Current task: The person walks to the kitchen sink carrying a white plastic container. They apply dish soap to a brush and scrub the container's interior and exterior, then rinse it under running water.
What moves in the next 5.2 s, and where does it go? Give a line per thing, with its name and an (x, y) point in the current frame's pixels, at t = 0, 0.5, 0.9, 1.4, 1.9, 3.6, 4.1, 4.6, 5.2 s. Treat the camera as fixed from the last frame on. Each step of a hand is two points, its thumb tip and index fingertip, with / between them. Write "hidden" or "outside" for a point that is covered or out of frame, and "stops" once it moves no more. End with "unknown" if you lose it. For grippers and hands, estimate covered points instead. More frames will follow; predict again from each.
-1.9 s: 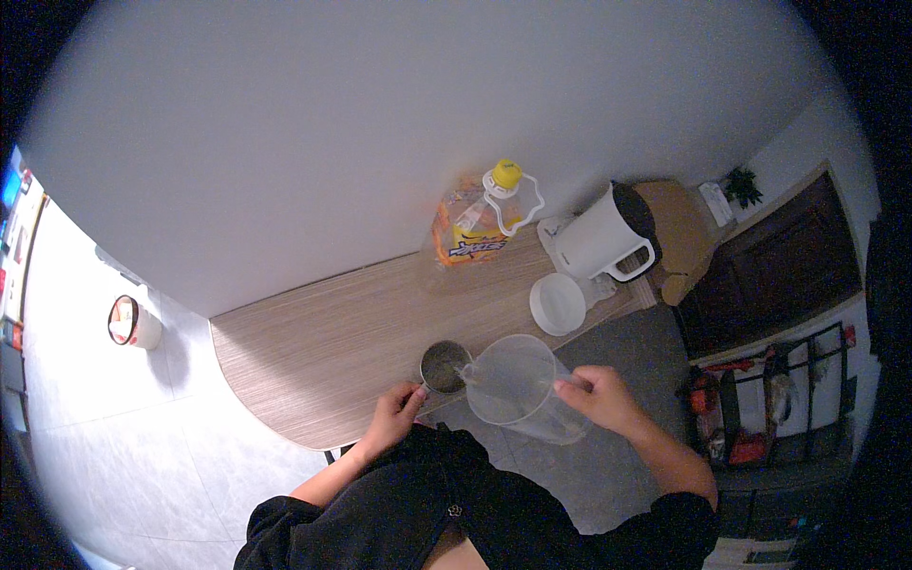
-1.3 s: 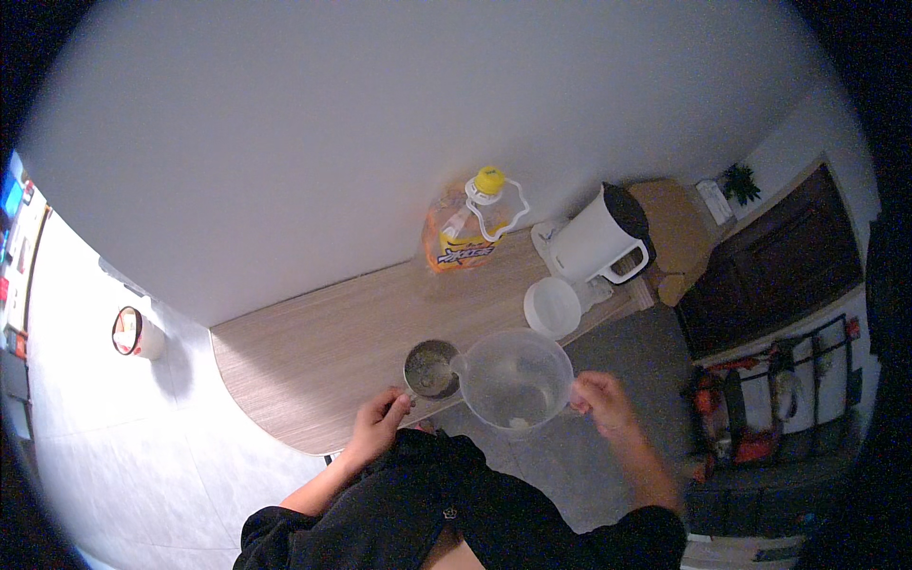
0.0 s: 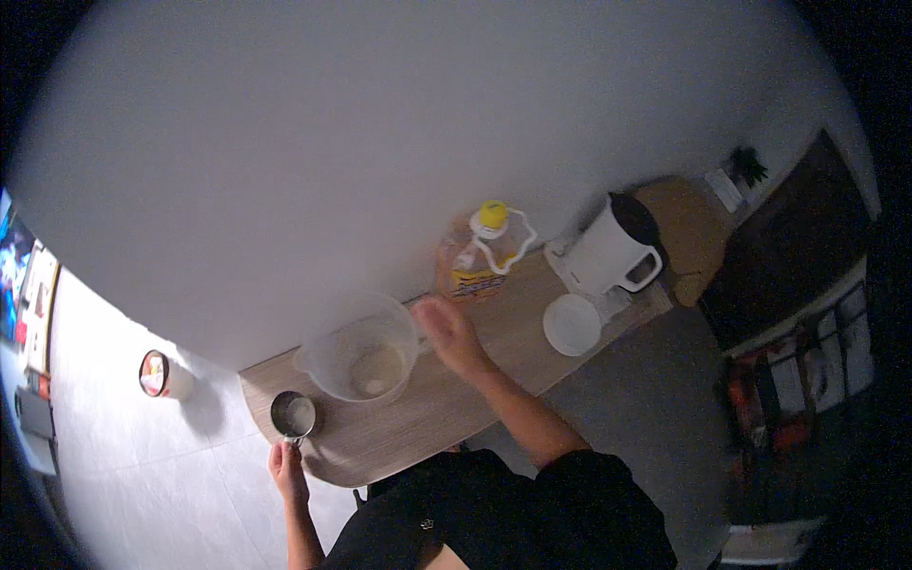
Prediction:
round white plastic container lid: (571, 325) (569, 324) (557, 346) (507, 400) (406, 316) (646, 469) (705, 507) (741, 504) (761, 538)
left hand: (284, 442)/(292, 450) (256, 454)/(258, 450) (396, 445)/(389, 436) (469, 436)/(490, 407) (399, 357)/(390, 335) (591, 437)/(612, 438) (699, 487)/(693, 488) (744, 489)/(736, 494) (760, 534)/(756, 534)
right hand: (423, 317)/(422, 316) (573, 355)/(578, 334) (587, 366)/(583, 347) (558, 415)/(540, 382) (453, 406)/(437, 362) (643, 494)/(671, 453) (698, 559)/(698, 554) outside outside

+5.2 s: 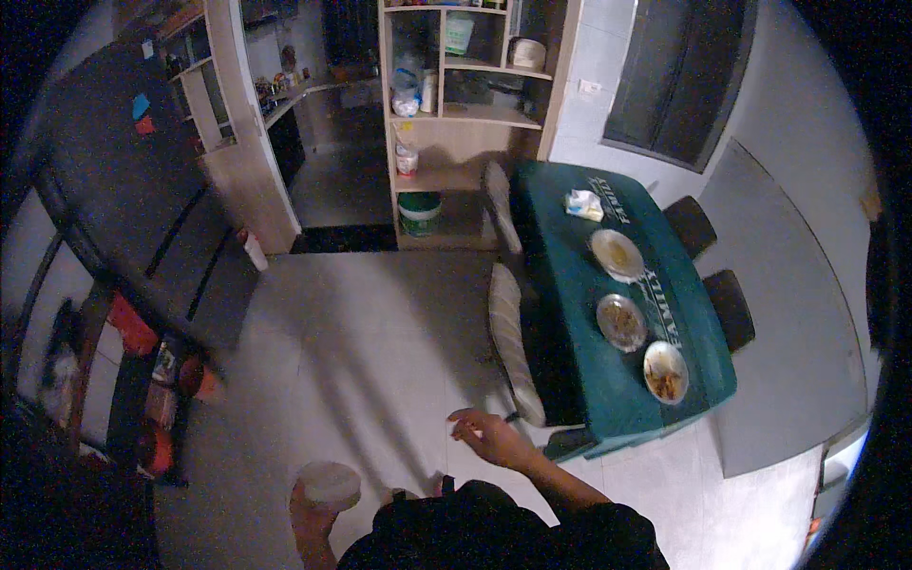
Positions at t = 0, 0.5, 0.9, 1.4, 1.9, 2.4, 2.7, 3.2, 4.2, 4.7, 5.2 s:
round white plastic container lid: (331, 486) (295, 304) (344, 201) (367, 160) (390, 134) (382, 142) (378, 152) (335, 133) (292, 119) (314, 101) (363, 79)
left hand: (322, 489)/(323, 471) (288, 294)/(296, 296) (334, 190)/(345, 194) (370, 162)/(371, 160) (394, 135)/(391, 131) (378, 131)/(379, 138) (368, 142)/(372, 146) (319, 130)/(331, 134) (281, 115)/(288, 120) (306, 98)/(312, 102) (356, 76)/(362, 79)
right hand: (459, 431)/(457, 432) (440, 256)/(439, 249) (491, 178)/(490, 183) (512, 122)/(512, 125) (582, 114)/(588, 113) (604, 116)/(607, 114) (596, 106)/(597, 106) (380, 122)/(378, 126) (355, 109)/(357, 110) (362, 93)/(365, 95) (392, 82)/(395, 85)

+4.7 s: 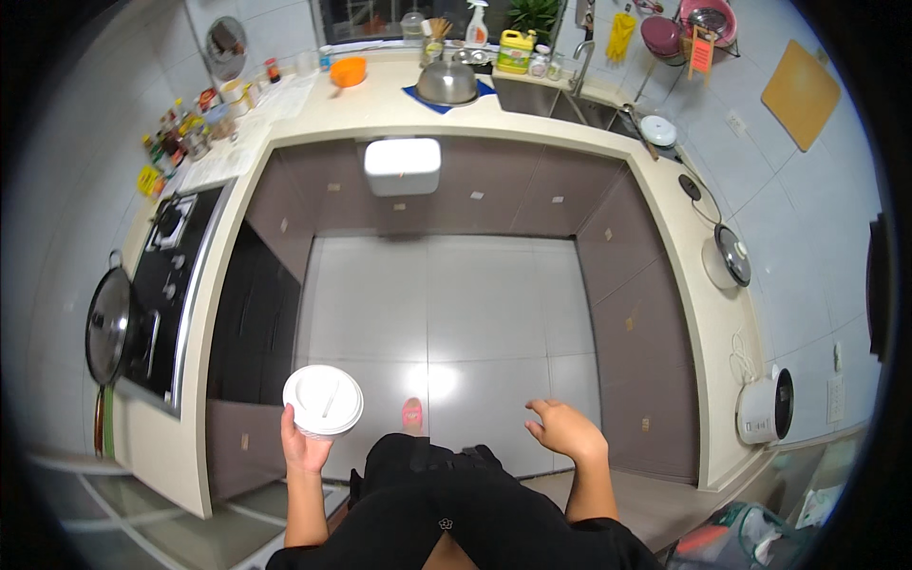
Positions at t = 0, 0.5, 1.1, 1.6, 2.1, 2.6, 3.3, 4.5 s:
round white plastic container lid: (322, 400) (469, 182) (495, 107) (498, 97) (500, 95) (497, 72) (529, 105) (522, 124)
beige toothbrush: hidden hidden (474, 59) (474, 59) (471, 67) (499, 48) (553, 96) (524, 52)
left hand: (288, 405)/(311, 383) (439, 183)/(455, 186) (477, 111)/(486, 117) (487, 100)/(496, 107) (491, 96)/(497, 106) (483, 78)/(490, 84) (518, 108)/(508, 110) (476, 21)/(475, 20)
right hand: (530, 424)/(531, 407) (589, 278)/(588, 276) (538, 105)/(537, 108) (506, 72)/(503, 72) (478, 75)/(476, 72) (505, 61)/(504, 60) (553, 109)/(551, 112) (527, 63)/(522, 64)

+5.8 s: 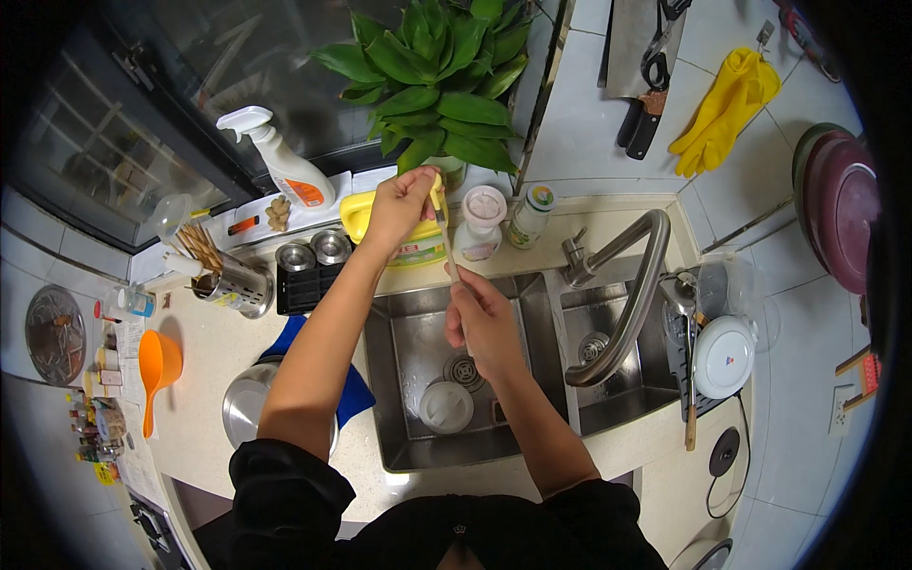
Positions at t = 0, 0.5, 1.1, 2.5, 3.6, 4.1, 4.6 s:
round white plastic container lid: (446, 408) (446, 408) (446, 408) (451, 421) (473, 456) (439, 435) (424, 419)
beige toothbrush: (450, 259) (453, 275) (515, 368) (510, 416) (498, 454) (453, 459) (467, 470)
yellow dish soap jug: (399, 228) (395, 228) (393, 229) (388, 244) stops
left hand: (433, 172)/(442, 176) (422, 173)/(429, 169) (358, 217)/(365, 191) (443, 433)/(445, 402) (411, 446)/(450, 417) (386, 422)/(418, 395) (363, 420)/(396, 381)
right hand: (455, 287)/(445, 268) (465, 316)/(452, 297) (526, 397)/(514, 383) (529, 440)/(519, 416) (537, 475)/(506, 466) (508, 480)/(476, 469) (502, 484)/(477, 473)

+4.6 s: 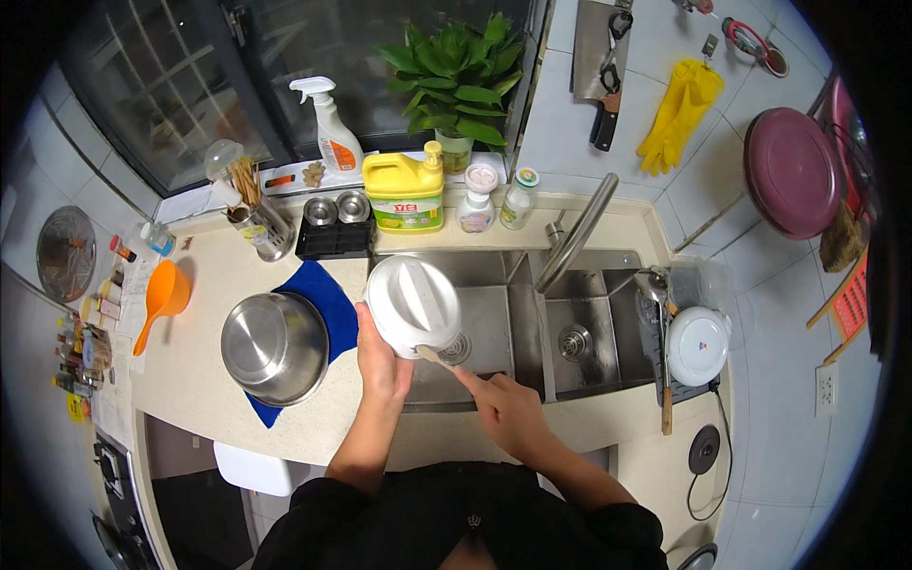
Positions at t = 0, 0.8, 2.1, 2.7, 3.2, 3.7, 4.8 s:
round white plastic container lid: (413, 306) (404, 291) (373, 289) (380, 290) (429, 349) (447, 372) (392, 342)
beige toothbrush: (445, 365) (418, 358) (444, 333) (451, 337) (477, 309) (446, 341) (498, 314)
left hand: (361, 304)/(394, 281) (343, 303)/(372, 275) (326, 312)/(347, 270) (332, 308)/(353, 270) (372, 320)/(413, 309) (423, 318)/(441, 343) (312, 307)/(361, 296)
right hand: (476, 390)/(453, 363) (461, 379)/(438, 358) (448, 374)/(448, 334) (458, 383)/(456, 342) (531, 332)/(495, 308) (520, 332)/(468, 339) (535, 365)/(507, 322)

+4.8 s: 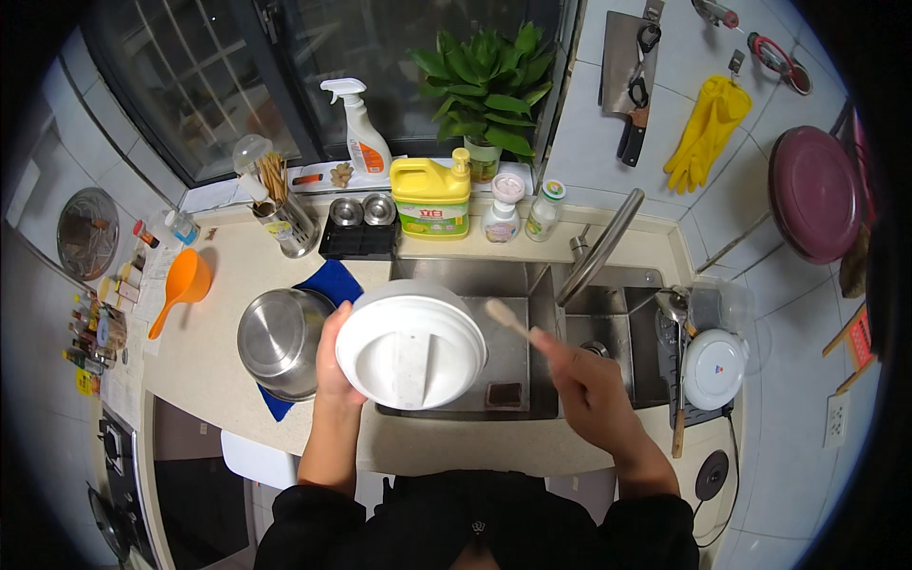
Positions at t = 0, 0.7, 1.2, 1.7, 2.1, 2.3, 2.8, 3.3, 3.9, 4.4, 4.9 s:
round white plastic container lid: (410, 346) (429, 367) (428, 355) (394, 316) (406, 305) (425, 311) (447, 322) (453, 342) (453, 352) (444, 346) (440, 357)
beige toothbrush: (519, 326) (497, 336) (494, 339) (475, 362) (470, 367) (449, 375) (445, 322) (451, 346) (475, 307) (456, 336) (465, 320)
left hand: (333, 306)/(383, 298) (378, 314)/(418, 321) (356, 308)/(404, 303) (334, 320)/(360, 289) (346, 309)/(374, 280) (363, 306)/(401, 281) (381, 318)/(427, 300) (380, 324)/(423, 305) (384, 324)/(425, 310) (372, 327)/(411, 311) (380, 310)/(417, 305)
right hand: (552, 379)/(527, 334) (555, 377)/(510, 340) (535, 390)/(513, 345) (505, 408)/(494, 367) (501, 410)/(482, 373) (499, 409)/(468, 377) (498, 378)/(464, 343) (515, 377)/(483, 338) (521, 366)/(486, 326) (512, 382)/(477, 347) (532, 373)/(483, 338)

